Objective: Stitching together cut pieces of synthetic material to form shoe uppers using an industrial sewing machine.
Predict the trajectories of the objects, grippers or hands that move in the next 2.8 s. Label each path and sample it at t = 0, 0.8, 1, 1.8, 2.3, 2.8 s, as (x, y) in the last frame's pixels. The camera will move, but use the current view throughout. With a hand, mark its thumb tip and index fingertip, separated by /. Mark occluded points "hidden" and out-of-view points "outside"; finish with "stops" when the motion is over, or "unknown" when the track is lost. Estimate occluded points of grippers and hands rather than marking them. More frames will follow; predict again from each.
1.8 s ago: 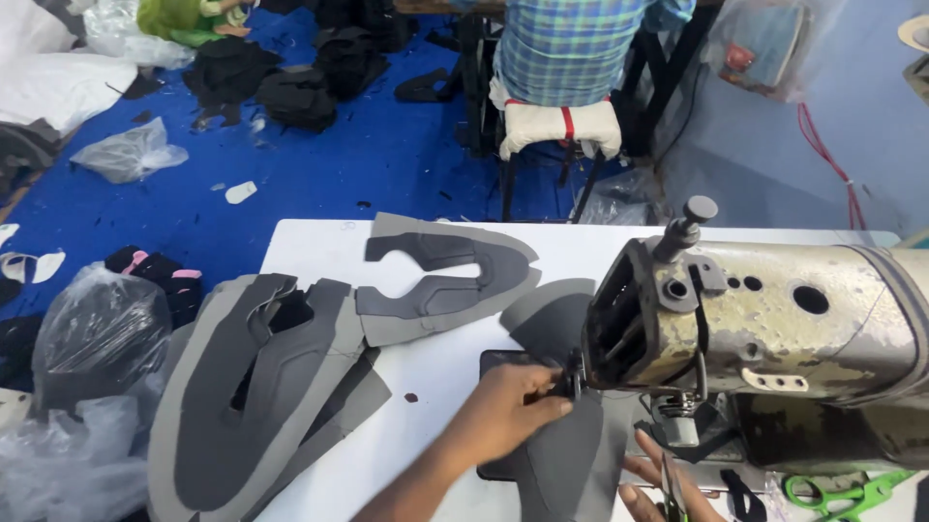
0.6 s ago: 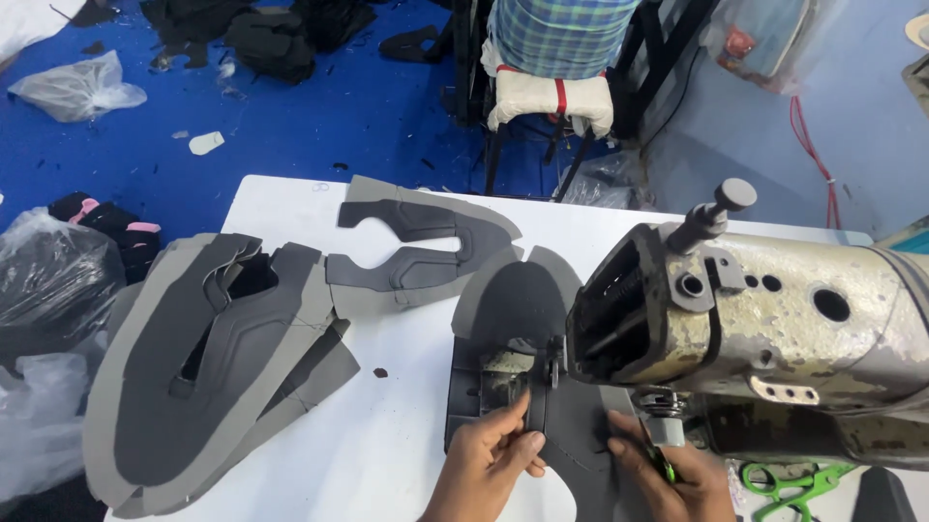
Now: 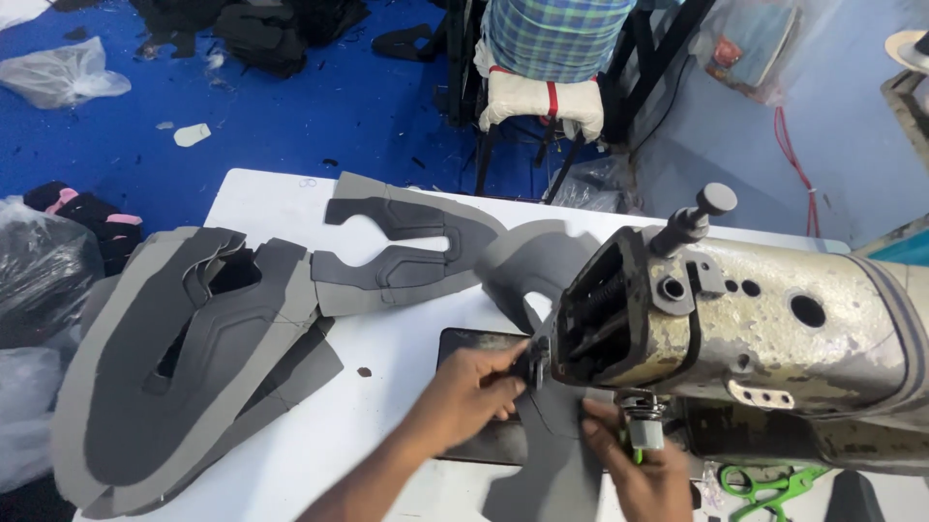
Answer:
green-handled thread snips: (633, 444) (617, 437) (620, 438) (630, 440) (636, 442) (652, 445)
gray and black shoe upper: (555, 370) (544, 382) (548, 386) (556, 396) (532, 340) (536, 337)
left hand: (519, 378)/(524, 335) (516, 428)/(506, 384) (519, 428)/(511, 374) (510, 354)/(545, 322) (520, 339)/(538, 300) (515, 337)/(517, 294)
right hand: (591, 432)/(588, 410) (575, 430)/(578, 411) (593, 393)/(592, 391) (596, 399)/(596, 394) (610, 425)/(608, 419) (644, 444)/(650, 426)

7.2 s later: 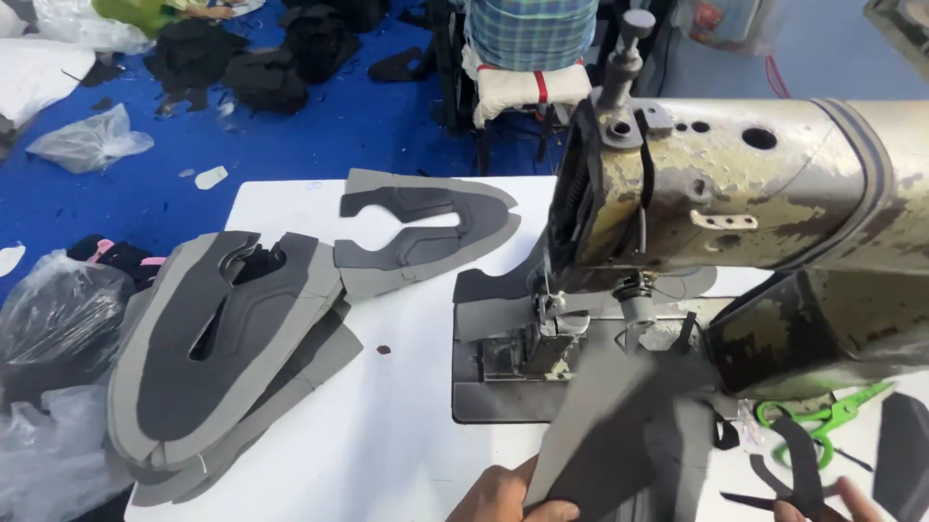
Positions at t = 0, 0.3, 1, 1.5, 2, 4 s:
green-handled thread snips: hidden (728, 518) (666, 491) (664, 493) (672, 498) (658, 490)
gray and black shoe upper: (624, 442) (599, 428) (594, 426) (595, 425) (585, 438) (580, 435)
angled black trim strip: (801, 457) (649, 450) (593, 433) (595, 434) (588, 440) (579, 445)
left hand: (571, 511)/(570, 452) (575, 498)/(578, 459) (589, 518)/(586, 463) (581, 516)/(583, 468) outside/(563, 454) outside/(565, 460)
right hand: (758, 505)/(761, 499) (674, 505)/(680, 498) (611, 476)/(618, 463) (612, 476)/(619, 464) (633, 479)/(638, 445) (611, 479)/(629, 453)

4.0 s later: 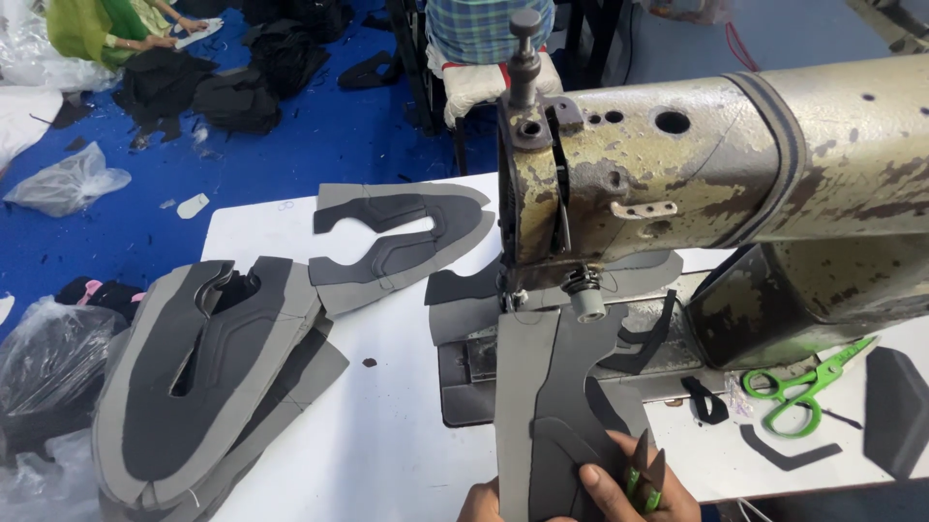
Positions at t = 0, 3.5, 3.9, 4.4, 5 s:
green-handled thread snips: (646, 474) (639, 476) (645, 473) (609, 457) (564, 406)
gray and black shoe upper: (563, 428) (576, 420) (567, 420) (545, 420) (482, 383)
angled black trim strip: (566, 438) (549, 449) (557, 446) hidden hidden
right hand: (599, 468)/(615, 440) (583, 456)/(593, 446) (588, 461)/(589, 455) (555, 464)/(570, 428) (517, 408)/(523, 396)

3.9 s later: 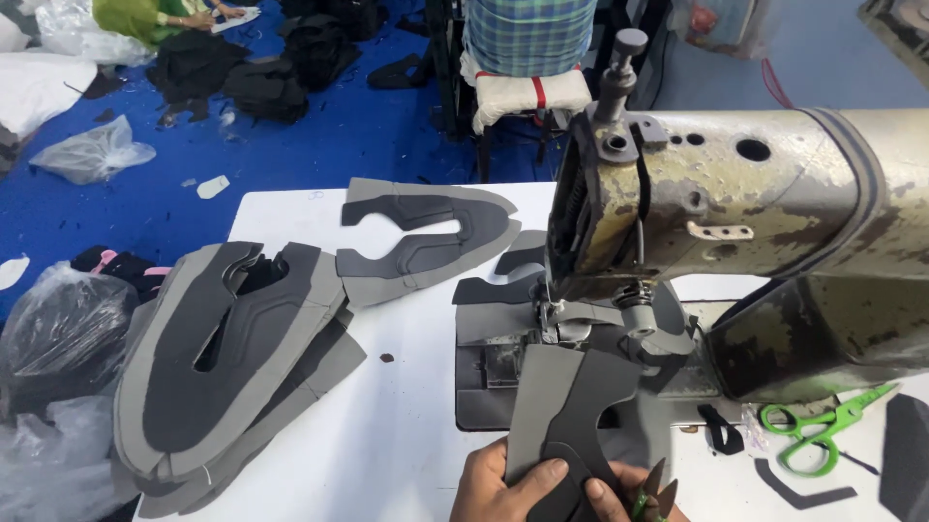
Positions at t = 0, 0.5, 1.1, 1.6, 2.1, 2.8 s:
green-handled thread snips: (653, 496) (619, 476) (579, 421) (565, 386) (594, 370) (602, 350)
gray and black shoe upper: (581, 435) (561, 432) (501, 390) (488, 367) (491, 381) (489, 363)
left hand: (556, 463)/(561, 447) (554, 414)/(549, 407) (533, 349)/(525, 340) (523, 332)/(528, 330) (523, 349)/(534, 310) (527, 326)/(536, 286)
right hand: (595, 478)/(596, 473) (564, 478)/(581, 444) (531, 417)/(538, 406) (525, 383)/(524, 385) (552, 371)/(548, 378) (554, 343)/(572, 326)

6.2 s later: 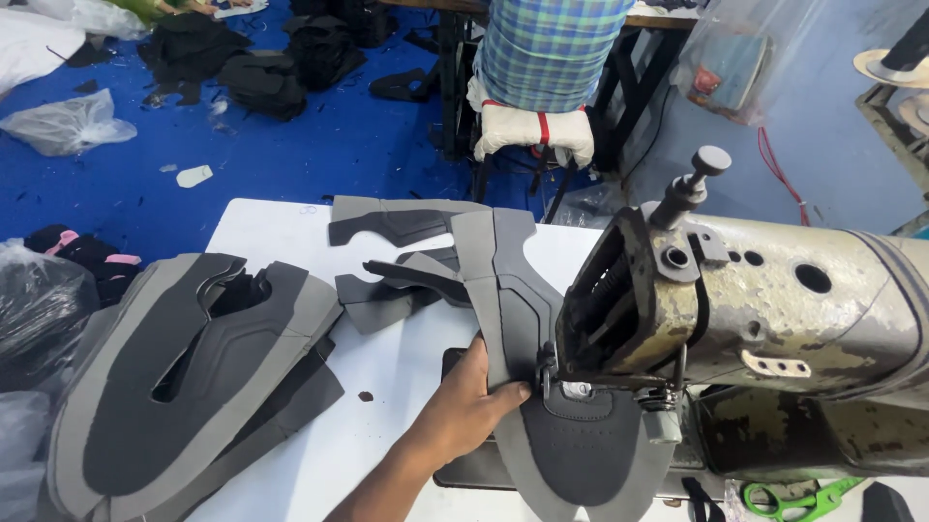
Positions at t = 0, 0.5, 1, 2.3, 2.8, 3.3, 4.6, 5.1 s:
green-handled thread snips: hidden hidden hidden hidden (623, 466) (615, 437) (656, 494) (666, 455)
gray and black shoe upper: (544, 370) (549, 364) (534, 389) (541, 393) (515, 416) (512, 412) (523, 390) (525, 373)
left hand: (525, 390)/(502, 329) (478, 327)/(453, 260) (423, 369)/(414, 332) (375, 301)/(386, 266) (516, 389)/(501, 351) (502, 381)/(483, 345) (531, 481)/(518, 421) (537, 430)/(521, 376)

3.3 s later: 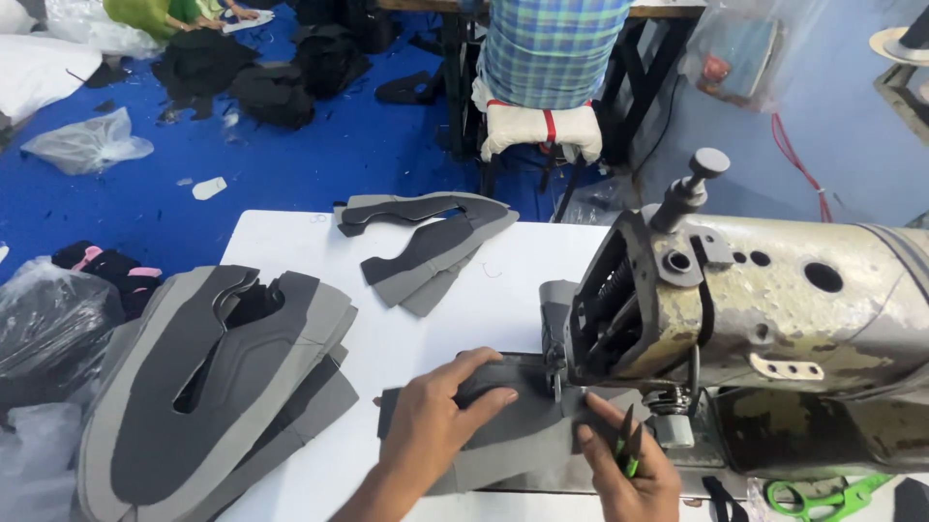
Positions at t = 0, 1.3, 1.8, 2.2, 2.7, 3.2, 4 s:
green-handled thread snips: (629, 444) (673, 501) (682, 461) (649, 452) (656, 447) (659, 471) (663, 501)
gray and black shoe upper: (523, 421) (534, 397) (535, 380) (539, 391) (535, 378) (546, 395) (540, 333)
left hand: (511, 390)/(492, 354) (544, 489)/(529, 428) (549, 438)/(531, 383) (544, 399)/(548, 349) (544, 441)/(526, 384) (544, 387)/(549, 333) (528, 343)/(546, 306)
right hand: (582, 435)/(593, 403) (621, 482)/(630, 432) (626, 442)/(636, 412) (611, 445)/(616, 416) (605, 437)/(608, 406) (613, 405)/(610, 404) (636, 487)/(638, 481)

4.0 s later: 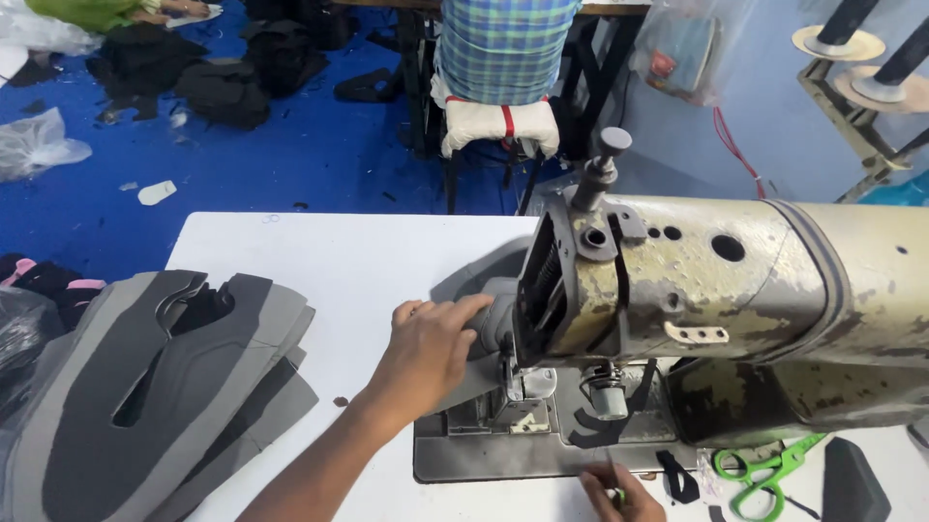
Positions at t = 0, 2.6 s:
gray and black shoe upper: (148, 399) (509, 457)
left hand: (470, 335)/(487, 298) outside/(385, 490)

